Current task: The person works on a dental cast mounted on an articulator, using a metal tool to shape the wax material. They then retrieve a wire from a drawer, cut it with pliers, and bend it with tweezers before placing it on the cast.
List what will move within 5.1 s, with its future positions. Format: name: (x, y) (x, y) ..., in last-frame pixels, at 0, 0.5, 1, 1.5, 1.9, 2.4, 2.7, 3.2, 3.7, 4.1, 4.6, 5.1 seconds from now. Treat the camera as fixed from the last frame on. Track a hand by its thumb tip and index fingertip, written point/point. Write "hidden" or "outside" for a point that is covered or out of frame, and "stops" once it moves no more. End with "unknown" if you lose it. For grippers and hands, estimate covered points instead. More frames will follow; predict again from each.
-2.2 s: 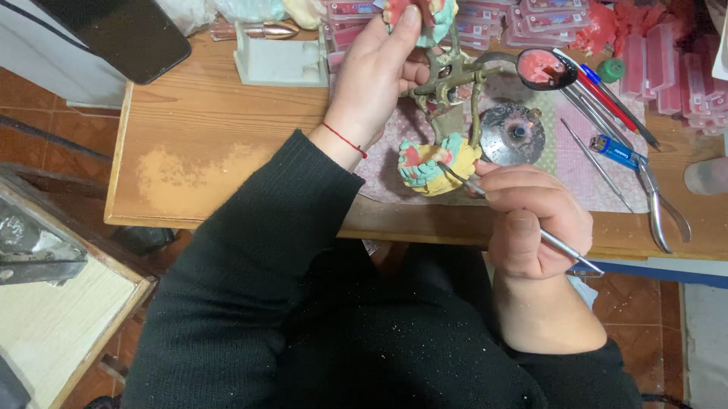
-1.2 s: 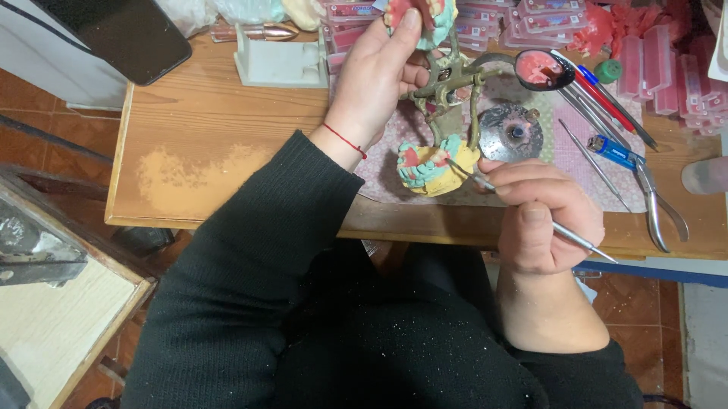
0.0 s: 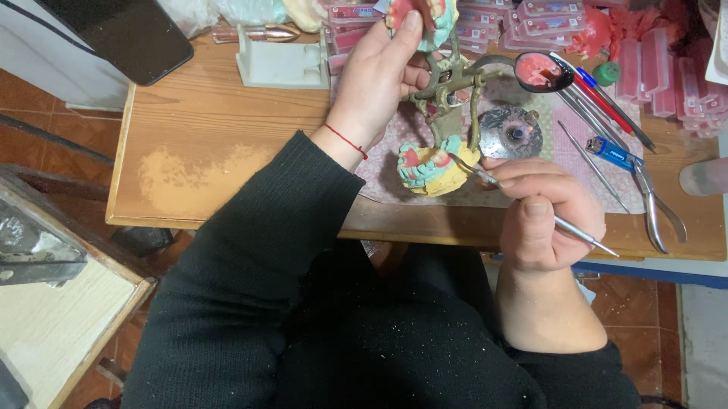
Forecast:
brass articulator with dental casts: (445, 94) (449, 89) (452, 87) (452, 87) (450, 91) (444, 94) (445, 94) (445, 93) (456, 92) (459, 87) (446, 91) (444, 93)
metal wax spatula: (533, 207) (634, 101) (640, 106) (608, 139) (576, 184) (529, 204) (529, 208) (529, 207) (659, 105) (647, 106) (539, 206) (526, 213)
right hand: (534, 201)/(515, 186) (666, 94)/(631, 96) (676, 95)/(632, 101) (643, 124)/(600, 134) (612, 179)/(562, 180) (536, 203)/(516, 188) (537, 208)/(516, 193) (535, 208)/(516, 189) (700, 94)/(660, 92) (690, 95)/(642, 102) (548, 209)/(525, 189) (526, 212)/(510, 191)

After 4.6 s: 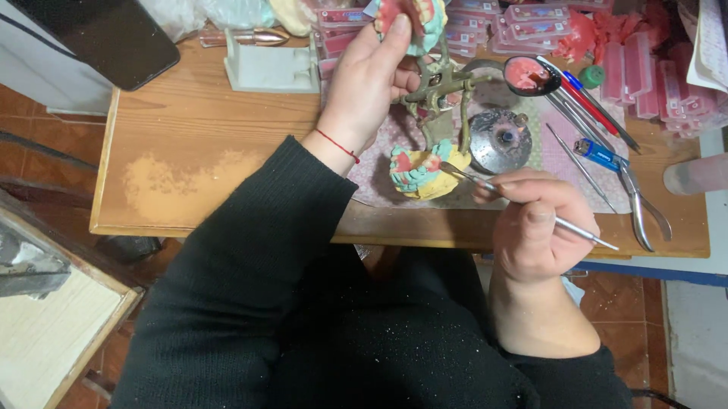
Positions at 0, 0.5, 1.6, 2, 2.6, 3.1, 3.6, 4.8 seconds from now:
metal wax spatula: (529, 207) (517, 214) (511, 214) (515, 214) (518, 217) (510, 226) (517, 222) (617, 126)
right hand: (538, 210)/(515, 191) (516, 213)/(501, 193) (506, 206)/(492, 191) (513, 214)/(501, 195) (516, 219)/(502, 197) (507, 229)/(495, 206) (515, 224)/(503, 204) (633, 117)/(614, 120)

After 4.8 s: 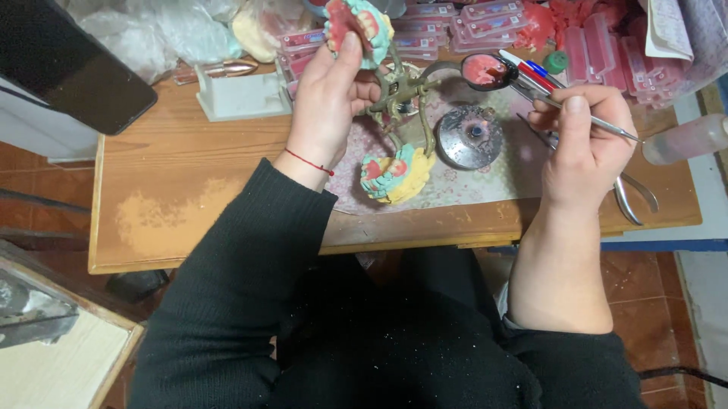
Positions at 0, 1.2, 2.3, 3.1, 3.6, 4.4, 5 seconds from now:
brass articulator with dental casts: (397, 100) (369, 81) (113, 140) (319, 132) (346, 130) (355, 144) (367, 148)
metal wax spatula: (568, 110) (525, 157) stops
left hand: (347, 38)/(368, 48) (304, 27)/(329, 32) outside/(24, 108) (255, 76)/(279, 58) (287, 85)/(309, 72) (345, 118)/(320, 88) (336, 149)/(354, 82)
right hand: (577, 101)/(562, 105) (450, 224)/(453, 194) (134, 361)/(125, 345) (362, 249)/(371, 147) (364, 247)/(377, 145) (389, 218)/(381, 129) (405, 205)/(393, 125)

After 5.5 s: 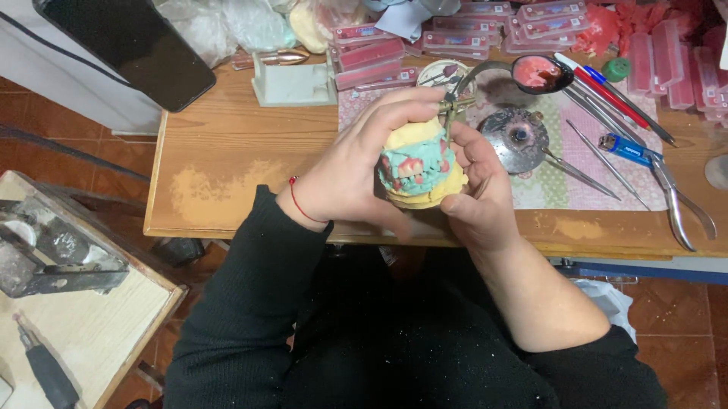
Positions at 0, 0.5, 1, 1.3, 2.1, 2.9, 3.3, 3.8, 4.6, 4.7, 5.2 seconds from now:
brass articulator with dental casts: (419, 157) (424, 159) (421, 161) (419, 161) (419, 164) (412, 170) (378, 149) (375, 139) (344, 175) (347, 177) (351, 159)
thin metal carving tool: (609, 165) (609, 165) (609, 165) (609, 165) (609, 165) (609, 165) (609, 165) (609, 165) (609, 165) (609, 165) (592, 163)
left hand: (415, 228)/(429, 112) (438, 190)/(428, 113) (439, 188)/(427, 115) (438, 190)/(428, 114) (425, 221)/(424, 122) (397, 216)/(418, 121) (268, 85)/(343, 66) (345, 83)/(362, 72) (396, 180)/(402, 160) (400, 179)/(407, 160) (397, 165)/(412, 140)
right hand: (449, 203)/(449, 122) (455, 201)/(446, 123) (452, 201)/(448, 123) (451, 203)/(448, 123) (449, 205)/(449, 122) (432, 221)/(444, 125) (413, 245)/(407, 146) (407, 246)/(410, 148) (522, 196)/(527, 191) (582, 184)/(587, 183) (624, 197)/(628, 182)

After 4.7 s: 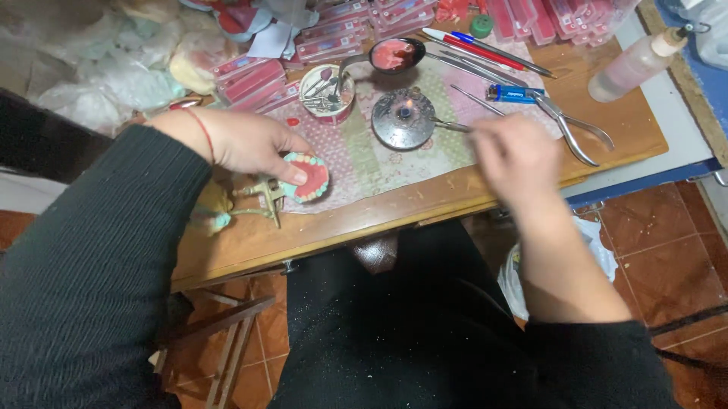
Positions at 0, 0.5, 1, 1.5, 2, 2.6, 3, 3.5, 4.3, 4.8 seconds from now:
brass articulator with dental casts: (264, 198) (264, 180) (233, 201) (231, 179) (243, 184) (246, 172) stops
thin metal carving tool: (487, 106) (492, 109) (544, 110) (478, 179) (479, 204) (415, 184) (316, 118) (315, 109) (314, 116) (306, 121)
left hand: (308, 184)/(317, 163) (303, 172)/(316, 144) (226, 165)/(227, 121) (275, 212)/(263, 193) (286, 220)/(270, 212) (305, 200)/(278, 178) (302, 201)/(277, 177) (296, 201)/(269, 184) (291, 202)/(269, 194) (291, 201)/(269, 196)
right hand: (475, 133)/(478, 131) (528, 131)/(526, 116) (544, 137)/(548, 125) (425, 184)/(431, 182) (436, 178)/(445, 182) (348, 186)/(346, 173) (299, 159)/(305, 146) (290, 128)/(292, 118) (295, 150)/(302, 137) (285, 165)/(292, 158)

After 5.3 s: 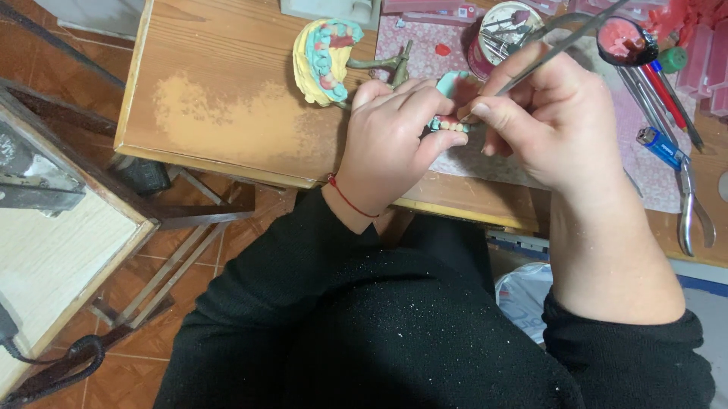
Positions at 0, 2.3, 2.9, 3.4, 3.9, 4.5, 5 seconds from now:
brass articulator with dental casts: (395, 70) (410, 74) (410, 74) (413, 72) (412, 79) (412, 75) (407, 79)
metal wax spatula: hidden hidden (704, 169) (670, 174) (665, 170) (621, 187) (564, 184)
thin metal carving tool: (548, 55) hidden (686, 136) stops
left hand: (465, 137)/(445, 116) (260, 63)/(244, 43) (477, 145)/(488, 91) (481, 134)/(486, 103) (488, 136)/(490, 93) (499, 129)/(506, 99) (481, 124)/(503, 92)
right hand: (482, 104)/(495, 98) (640, 185)/(680, 154) (668, 150)/(661, 140) (655, 157)/(638, 154) (654, 158)/(634, 150) (583, 159)/(596, 166) (507, 145)/(530, 162)

